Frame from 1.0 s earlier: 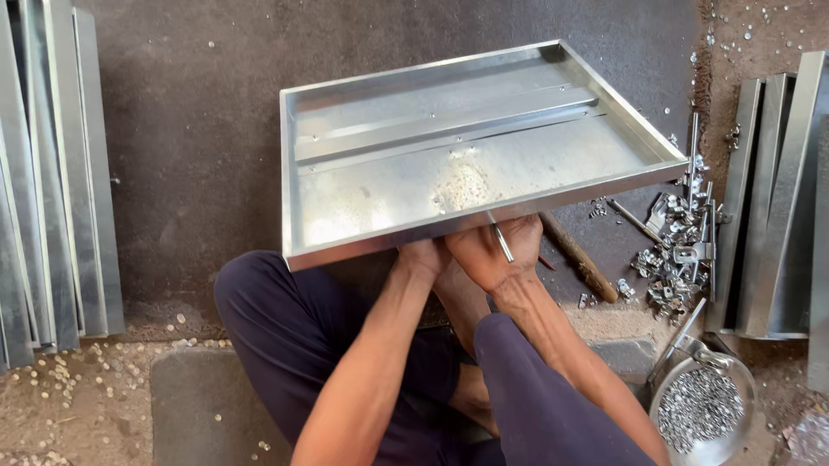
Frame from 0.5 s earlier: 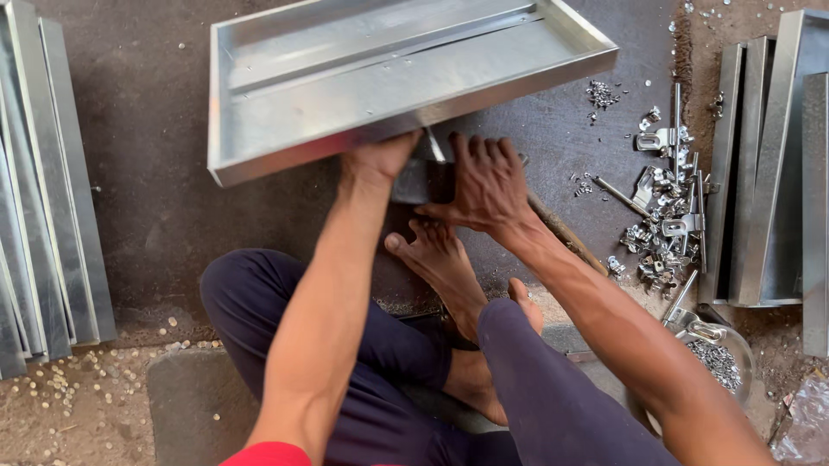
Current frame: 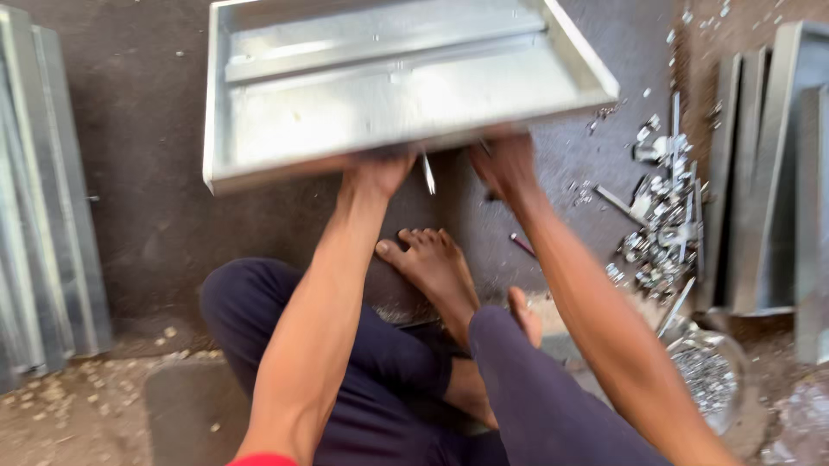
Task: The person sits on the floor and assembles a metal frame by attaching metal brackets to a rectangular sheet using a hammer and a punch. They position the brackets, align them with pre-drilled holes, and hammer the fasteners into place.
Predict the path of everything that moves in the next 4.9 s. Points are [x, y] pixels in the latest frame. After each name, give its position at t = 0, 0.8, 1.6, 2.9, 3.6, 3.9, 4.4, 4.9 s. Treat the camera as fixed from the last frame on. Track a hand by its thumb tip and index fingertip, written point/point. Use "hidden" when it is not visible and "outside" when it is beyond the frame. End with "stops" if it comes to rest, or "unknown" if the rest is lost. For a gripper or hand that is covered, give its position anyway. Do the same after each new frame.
rectangular sheet metal tray: [395, 80] [416, 135] [421, 134] [469, 129] [460, 121] [469, 113] [478, 125] [476, 120]
wooden-handled hammer: [555, 242] [543, 249] [525, 152] [615, 115] [588, 122] [508, 162] [515, 163] [565, 188]
left hand: [360, 115]/[388, 97] [381, 166]/[405, 152] [378, 161]/[401, 148] [431, 178]/[452, 172] [481, 246]/[484, 188] [436, 191]/[479, 151] [422, 192]/[480, 153] [432, 172]/[487, 146]
right hand: [459, 150]/[473, 124] [575, 319]/[573, 291] [536, 214]/[531, 227] [556, 194]/[581, 184] [536, 193]/[571, 184] [529, 222]/[520, 241] [529, 213]/[527, 240] [523, 214]/[523, 231]

